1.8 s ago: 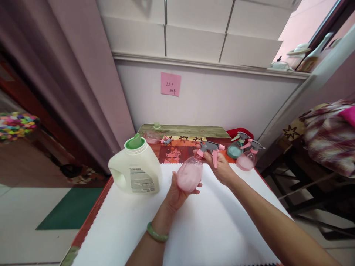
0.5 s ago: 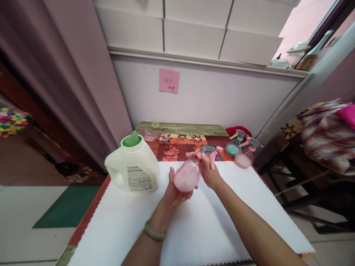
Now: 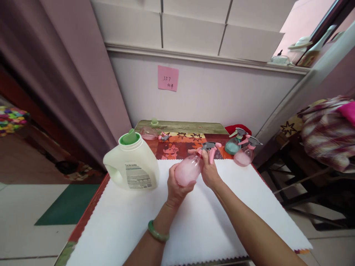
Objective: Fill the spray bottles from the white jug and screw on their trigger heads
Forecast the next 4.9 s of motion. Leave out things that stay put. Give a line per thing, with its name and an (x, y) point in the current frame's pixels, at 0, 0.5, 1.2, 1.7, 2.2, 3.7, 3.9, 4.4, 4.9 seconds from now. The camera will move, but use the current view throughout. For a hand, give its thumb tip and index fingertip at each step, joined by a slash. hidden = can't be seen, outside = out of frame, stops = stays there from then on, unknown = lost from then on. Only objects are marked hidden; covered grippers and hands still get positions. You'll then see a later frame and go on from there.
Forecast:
pink spray bottle with trigger head: (189, 168) (185, 166) (188, 166) (190, 167) (189, 167) (195, 172) (216, 168) (226, 150) (225, 150)
left hand: (193, 181)/(179, 165) (170, 171)/(170, 160) (194, 178)/(177, 163) (177, 176)/(176, 160) (191, 176)/(182, 164) (182, 165)/(199, 172) (179, 164)/(192, 168) (179, 164)/(189, 167) (179, 164)/(187, 168)
right hand: (202, 149)/(193, 153) (197, 151)/(191, 154) (204, 150)/(196, 152) (203, 150)/(197, 153) (202, 151)/(193, 152) (193, 178)/(198, 165) (213, 171)/(221, 163) (222, 150)/(233, 147) (223, 154)/(235, 149)

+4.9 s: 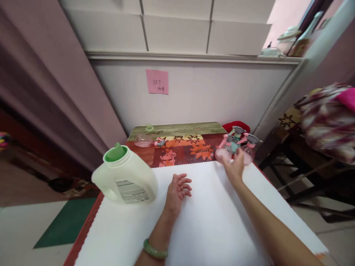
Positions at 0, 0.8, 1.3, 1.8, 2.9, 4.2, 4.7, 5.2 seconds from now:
clear pink bottle body: (143, 141) (143, 141) (143, 138) (152, 137) (207, 226) (209, 236) (176, 201) (185, 172)
grey and pink trigger head: (160, 143) (155, 146) (159, 145) (159, 142) (221, 179) (218, 172) (222, 162) (222, 176)
left hand: (175, 174)/(186, 176) (177, 176)/(183, 180) (180, 177)/(184, 180) (181, 179)/(186, 182) (185, 207)/(207, 214) (202, 241)/(201, 221) (181, 213)/(174, 199) (193, 181)/(180, 171)
right hand: (222, 156)/(234, 149) (153, 147)/(155, 142) (158, 149)/(159, 143) (159, 144)/(160, 141) (211, 187)/(203, 189) (210, 171)/(208, 185) (218, 169)/(223, 164) (230, 178)/(227, 173)

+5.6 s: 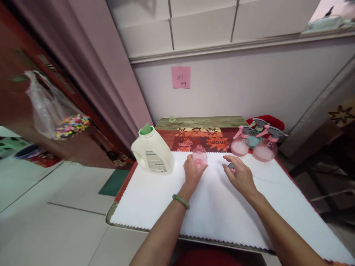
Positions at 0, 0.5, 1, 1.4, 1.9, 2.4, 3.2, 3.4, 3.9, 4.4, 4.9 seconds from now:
white jug with green spout: (153, 152) (153, 152) (153, 152) (153, 157) (146, 169) (153, 168) (149, 162) (150, 158) (152, 146) (153, 143) (152, 142)
left hand: (207, 166)/(194, 156) (197, 178)/(188, 167) (136, 159)/(130, 157) (138, 154)/(134, 152) (129, 159)/(124, 154) (137, 164)/(132, 158) (124, 178)/(128, 164) (131, 175)/(129, 163) unknown
right hand: (226, 165)/(224, 158) (214, 178)/(210, 173) (183, 181)/(182, 181) (181, 184)/(180, 186) (182, 184)/(181, 181) (170, 170)/(171, 159) (170, 166)/(173, 155) (174, 161)/(176, 150) (181, 152)/(178, 144) (183, 150)/(179, 145) (183, 149)/(180, 144)

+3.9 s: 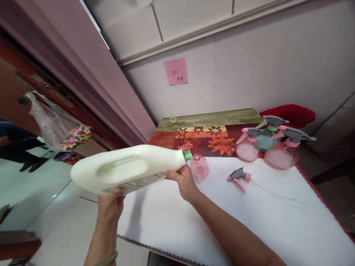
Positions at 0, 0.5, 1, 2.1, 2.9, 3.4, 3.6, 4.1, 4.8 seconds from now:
white jug with green spout: (129, 169) (133, 163) (133, 161) (130, 160) (128, 161) (126, 162) stops
right hand: (164, 172)/(167, 158) (168, 168)/(168, 158) stops

